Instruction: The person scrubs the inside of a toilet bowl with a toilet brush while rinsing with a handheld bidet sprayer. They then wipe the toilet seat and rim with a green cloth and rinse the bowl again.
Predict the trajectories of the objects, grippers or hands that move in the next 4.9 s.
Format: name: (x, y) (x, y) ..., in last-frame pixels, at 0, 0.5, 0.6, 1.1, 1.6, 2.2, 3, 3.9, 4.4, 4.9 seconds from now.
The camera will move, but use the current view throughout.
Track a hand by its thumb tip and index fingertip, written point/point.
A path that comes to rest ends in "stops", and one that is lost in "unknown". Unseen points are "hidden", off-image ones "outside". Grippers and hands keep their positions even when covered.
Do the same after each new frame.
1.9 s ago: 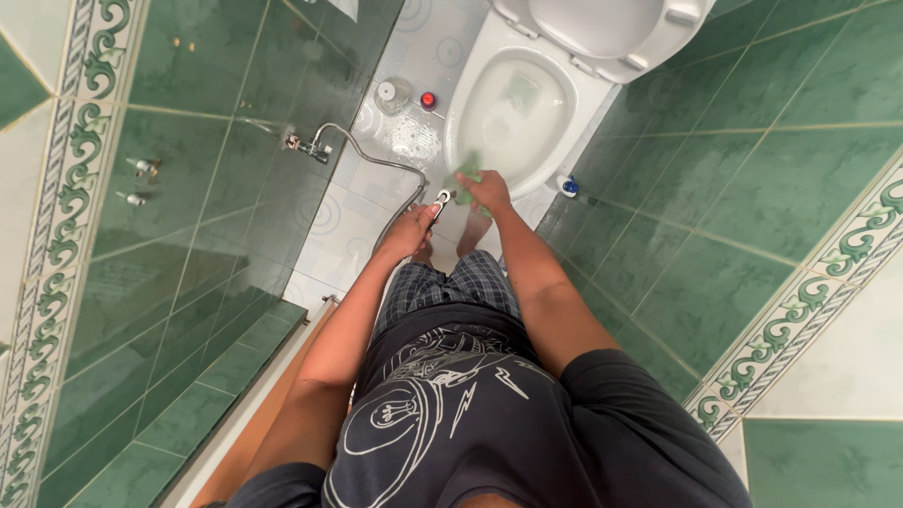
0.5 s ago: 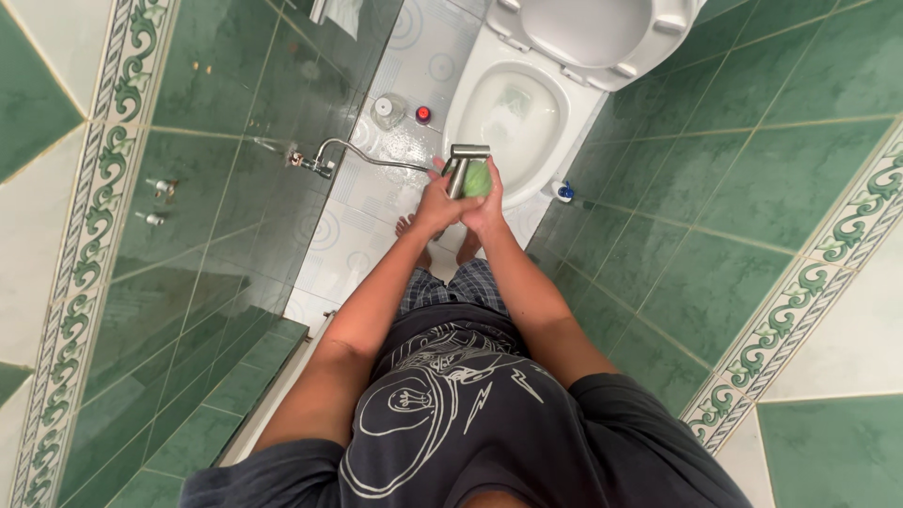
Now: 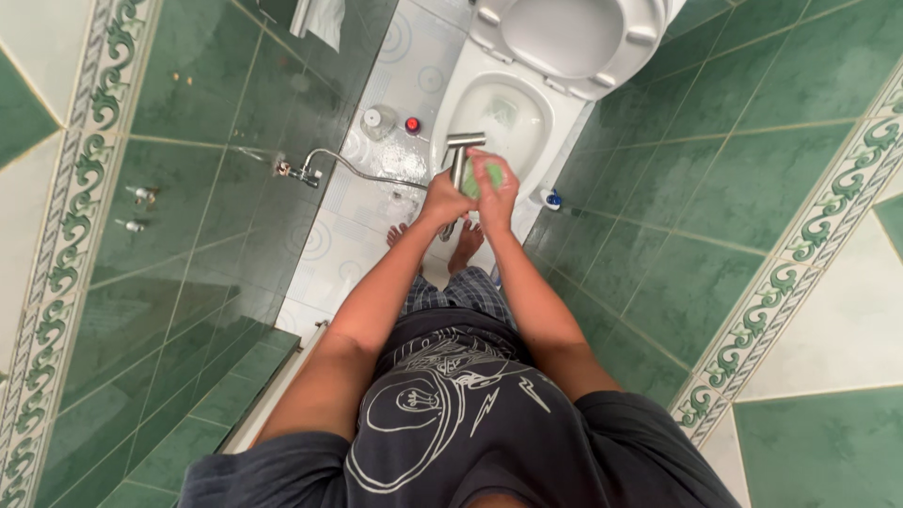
chrome handheld bidet sprayer: (460, 158) (493, 148) (500, 146) (510, 164) (462, 193) (413, 172) (408, 153) (493, 197) (505, 216) (544, 202)
green cloth: (481, 179) (504, 166) (509, 161) (507, 182) (525, 205) (511, 239) (500, 261) (528, 319) stops
left hand: (481, 203)/(475, 180) (492, 191)/(483, 184) (496, 186)/(486, 178) (506, 189)/(497, 169) (462, 182)/(479, 201) (408, 167)/(419, 186) (406, 150)/(409, 170) (486, 208)/(489, 220) (503, 220)/(493, 233) (543, 208)/(531, 223)
right hand: (476, 162)/(473, 162) (536, 133)/(510, 154) (540, 127)/(514, 149) (529, 149)/(513, 153) (552, 166)/(537, 176) (536, 208)/(528, 217) (531, 237)/(522, 244) (562, 298)/(552, 304) stops

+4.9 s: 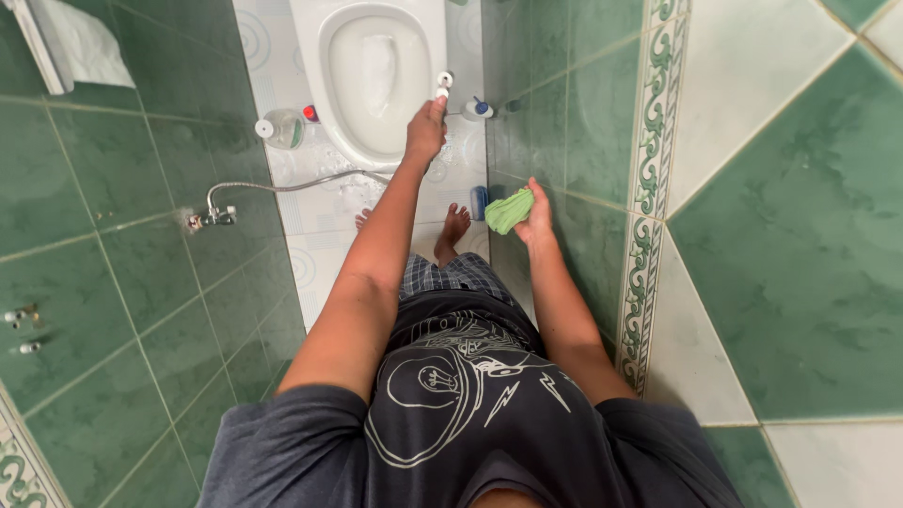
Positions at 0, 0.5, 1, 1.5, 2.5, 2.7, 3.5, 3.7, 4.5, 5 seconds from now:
chrome handheld bidet sprayer: (443, 90) (436, 73) (450, 7) outside (461, 67) (473, 86) (459, 133) (448, 145) (284, 139) (229, 89)
green cloth: (508, 210) (506, 211) (498, 212) (498, 214) (499, 219) (506, 219) (527, 219) (530, 217) (494, 193) (451, 165)
left hand: (443, 95)/(447, 119) (436, 76)/(445, 96) (451, 16)/(459, 40) outside/(451, 22) (463, 73)/(460, 96) (471, 92)/(463, 108) (457, 133)/(451, 149) (447, 147)/(441, 163) (288, 143)/(301, 155) (233, 100)/(251, 102)
right hand: (533, 176)/(526, 187) (532, 178)/(524, 188) (525, 181)/(515, 188) (527, 186)/(515, 192) (527, 190)/(517, 196) (536, 190)/(526, 196) (558, 192)/(547, 200) (562, 191)/(548, 198) (517, 163)/(507, 170) (462, 130)/(456, 137)

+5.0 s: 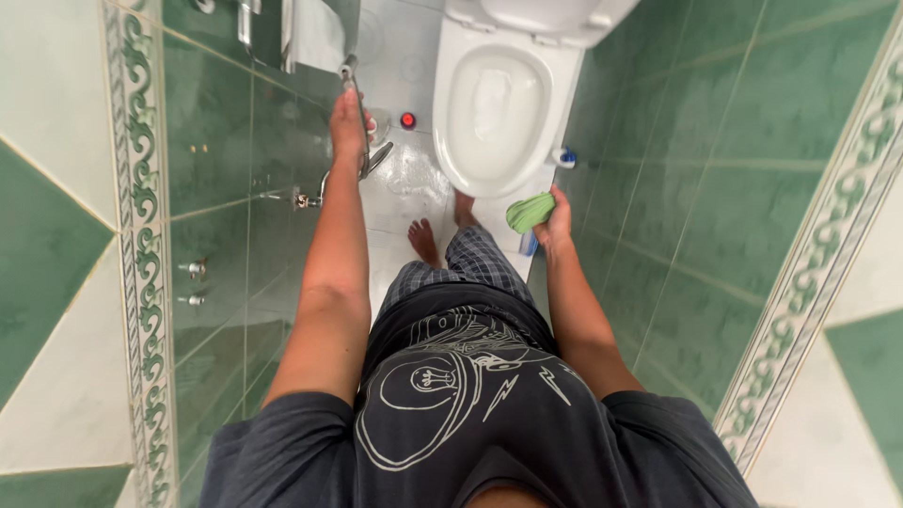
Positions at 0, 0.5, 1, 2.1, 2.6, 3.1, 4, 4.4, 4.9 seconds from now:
chrome handheld bidet sprayer: (348, 80) (382, 23) outside (381, 76) (338, 162) (343, 204) (411, 192) (462, 160) (518, 124)
green cloth: (531, 212) (545, 149) (554, 132) (535, 137) (494, 171) (432, 180) (425, 173) (481, 152) (517, 111)
left hand: (350, 93)/(362, 97) (388, 32)/(397, 46) outside/(402, 8) (387, 84)/(385, 99) (339, 167)/(337, 176) (343, 209)/(348, 218) (405, 196)/(410, 204) (461, 164)/(456, 181) (518, 126)/(508, 152)
right hand: (554, 183)/(544, 187) (560, 111)/(550, 121) (565, 91)/(556, 102) (541, 106)/(532, 114) (490, 139)/(483, 155) (425, 162)/(427, 157) (424, 154)/(419, 160) (479, 137)/(481, 125) (525, 99)/(521, 96)

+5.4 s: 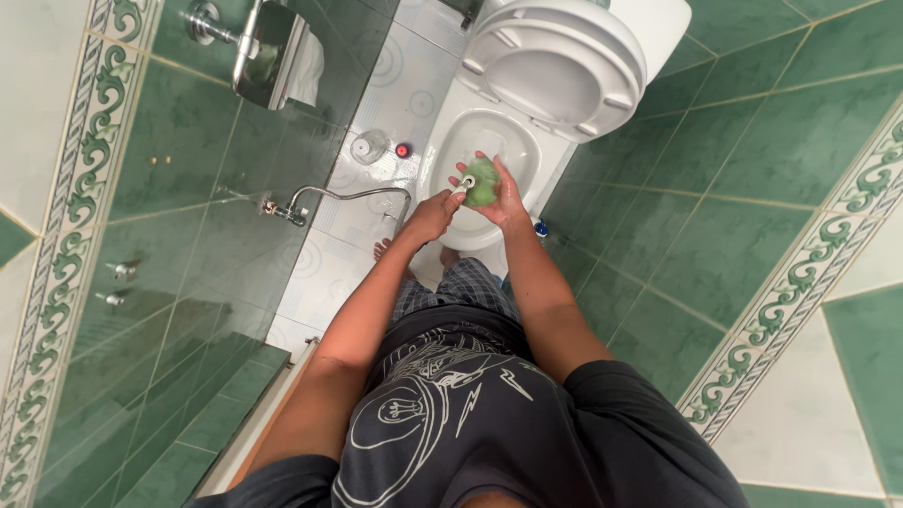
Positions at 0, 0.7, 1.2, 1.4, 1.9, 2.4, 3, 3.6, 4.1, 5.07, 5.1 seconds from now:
chrome handheld bidet sprayer: (461, 188) (447, 169) outside outside outside outside outside outside outside hidden hidden
green cloth: (480, 182) (491, 169) (519, 162) (521, 150) (486, 138) (481, 140) (478, 145) (481, 146) (496, 73) hidden hidden
left hand: (463, 193)/(456, 211) (446, 193)/(442, 165) outside outside outside outside outside outside (441, 69)/(442, 82) (548, 262)/(547, 258) (547, 264)/(547, 259)
right hand: (496, 158)/(477, 154) (480, 152)/(482, 137) (515, 134)/(518, 139) (525, 119)/(527, 125) (495, 129)/(500, 119) (489, 133)/(502, 135) (488, 136)/(500, 140) (494, 139)/(496, 140) (471, 74)/(488, 72) (524, 202)/(524, 203) (523, 206)/(526, 208)

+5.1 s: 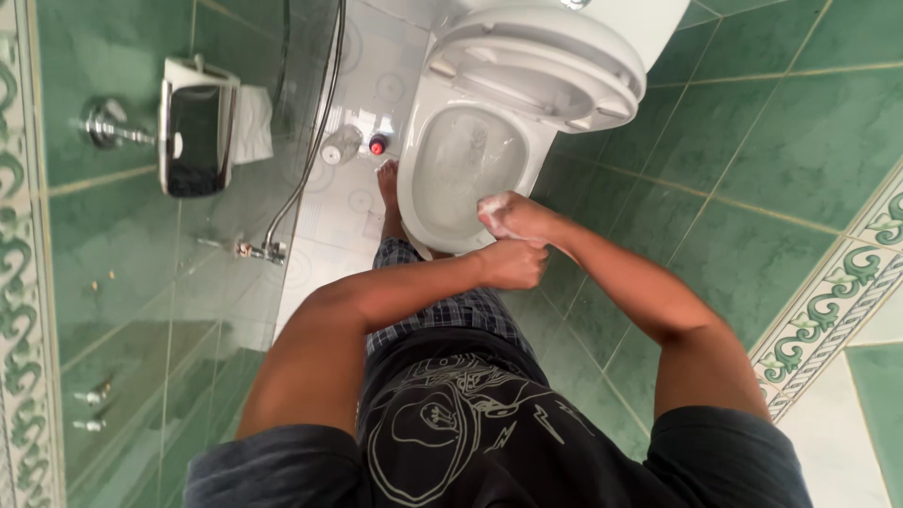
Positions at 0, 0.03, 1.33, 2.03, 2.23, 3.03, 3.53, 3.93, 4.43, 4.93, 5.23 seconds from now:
green cloth: hidden hidden (481, 222) (507, 201) (508, 209) (543, 207) (696, 158) (618, 111) (526, 222) (414, 196) (428, 99)
white toilet seat: (529, 80) (529, 80) (529, 80) (529, 80) (529, 80) (529, 80) (532, 80) (532, 81) (492, 167) (487, 170) (479, 172)
left hand: (524, 277)/(522, 271) (524, 276)/(523, 270) (454, 183)/(475, 200) (482, 205)/(479, 197) (485, 236)/(475, 202) (536, 204)/(541, 186) (527, 86)/(533, 68) (536, 96)/(537, 70) (452, 225)/(426, 202) (419, 247)/(418, 237) (426, 242)/(419, 231)
right hand: (489, 219)/(489, 223) (489, 223)/(491, 227) (516, 198)/(514, 197) (565, 178)/(557, 176) (576, 174)/(567, 165) (554, 194)/(527, 178) (656, 173)/(699, 153) (620, 131)/(642, 117) (544, 224)/(541, 197) (408, 215)/(392, 191) (401, 120)/(399, 92)

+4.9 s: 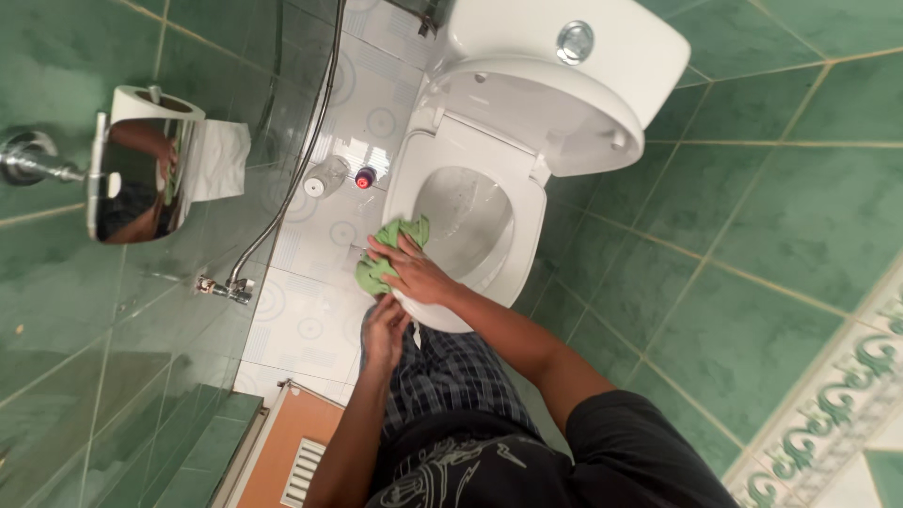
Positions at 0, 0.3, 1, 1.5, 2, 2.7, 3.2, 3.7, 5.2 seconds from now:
green cloth: (391, 255) (408, 157) (439, 120) (416, 120) (483, 142) (520, 253) (523, 233) (427, 310) (488, 316)
white toilet seat: (466, 226) (456, 225) (454, 215) (456, 215) (455, 218) (463, 230) (460, 236) (467, 238) (461, 243)
left hand: (394, 305)/(393, 294) (401, 300)/(395, 288) (400, 293)/(395, 282) (399, 294)/(394, 283) (399, 294)/(393, 281) (406, 308)/(397, 292) (403, 312)/(391, 297) (369, 310)/(400, 299) (385, 312)/(394, 305)
right hand: (383, 275)/(368, 250) (380, 176)/(379, 149) (451, 148)/(431, 123) (427, 147)/(406, 122) (470, 168)/(471, 138) (509, 280)/(511, 258) (513, 262)/(514, 240) (417, 341)/(409, 318) (481, 312)/(491, 305)

